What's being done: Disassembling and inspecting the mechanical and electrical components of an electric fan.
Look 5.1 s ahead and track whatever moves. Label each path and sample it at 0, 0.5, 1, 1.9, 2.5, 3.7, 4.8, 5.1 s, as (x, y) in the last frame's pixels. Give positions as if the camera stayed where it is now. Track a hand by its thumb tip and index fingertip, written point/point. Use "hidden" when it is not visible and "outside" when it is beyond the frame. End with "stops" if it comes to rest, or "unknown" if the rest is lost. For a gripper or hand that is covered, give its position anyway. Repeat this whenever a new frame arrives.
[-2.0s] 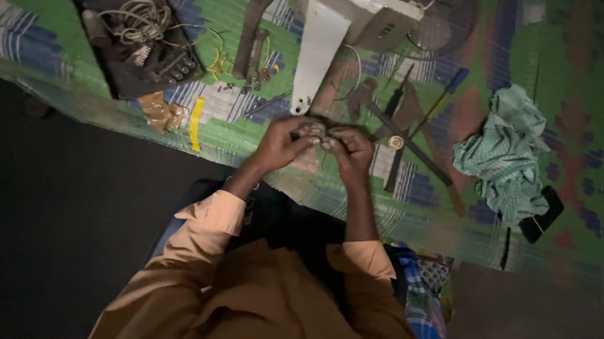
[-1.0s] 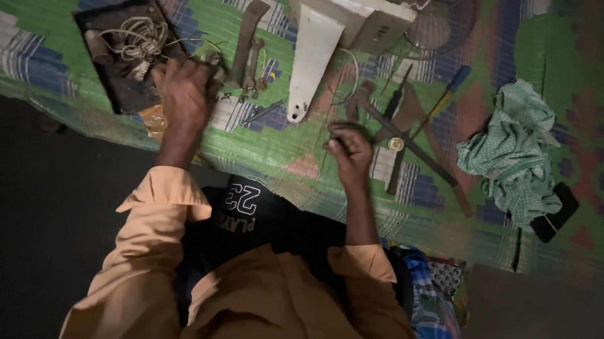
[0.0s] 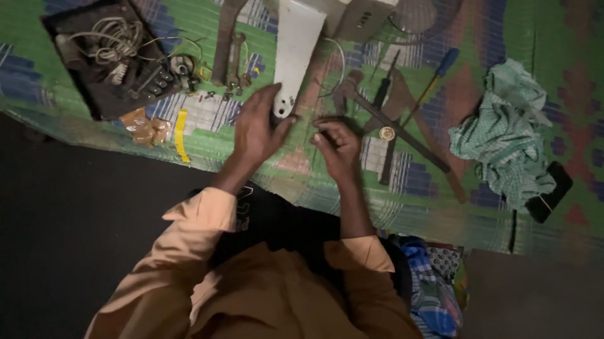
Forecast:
white fan base with stand: (310, 25) (310, 25) (310, 25) (309, 20) (320, 3) outside (320, 2) outside
left hand: (290, 118)/(277, 82) (252, 107)/(233, 86) (273, 123)/(258, 97) (290, 109)/(276, 69) (321, 51)/(310, 8) (323, 43)/outside (303, 45)/(297, 0) (302, 36)/(274, 1)
right hand: (317, 136)/(319, 127) (317, 136)/(318, 127) (316, 137)/(317, 128) (301, 91)/(304, 73) (355, 114)/(341, 70) (350, 110)/(342, 83) (305, 129)/(308, 111) (394, 110)/(392, 86)

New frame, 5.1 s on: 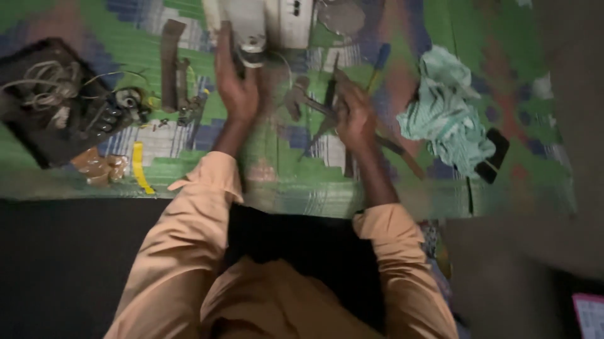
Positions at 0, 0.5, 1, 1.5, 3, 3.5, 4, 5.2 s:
white fan base with stand: (255, 23) (264, 18) (270, 7) (267, 3) stops
black-handled screwdriver: (331, 88) (345, 91) (357, 65) (323, 51) (337, 50) (359, 55) (346, 55) (331, 57)
left hand: (253, 55)/(222, 28) (258, 58)/(242, 21) (288, 44)/(269, 11) (284, 35)/(264, 9) (274, 35)/(261, 11) (276, 38)/(262, 14) (276, 40)/(261, 14) (270, 36)/(258, 9)
right hand: (345, 108)/(339, 87) (344, 102)/(343, 88) (371, 72)/(390, 63) (322, 58)/(340, 49) (338, 48)/(353, 41) (364, 52)/(372, 52) (354, 51)/(364, 49) (339, 57)/(352, 53)

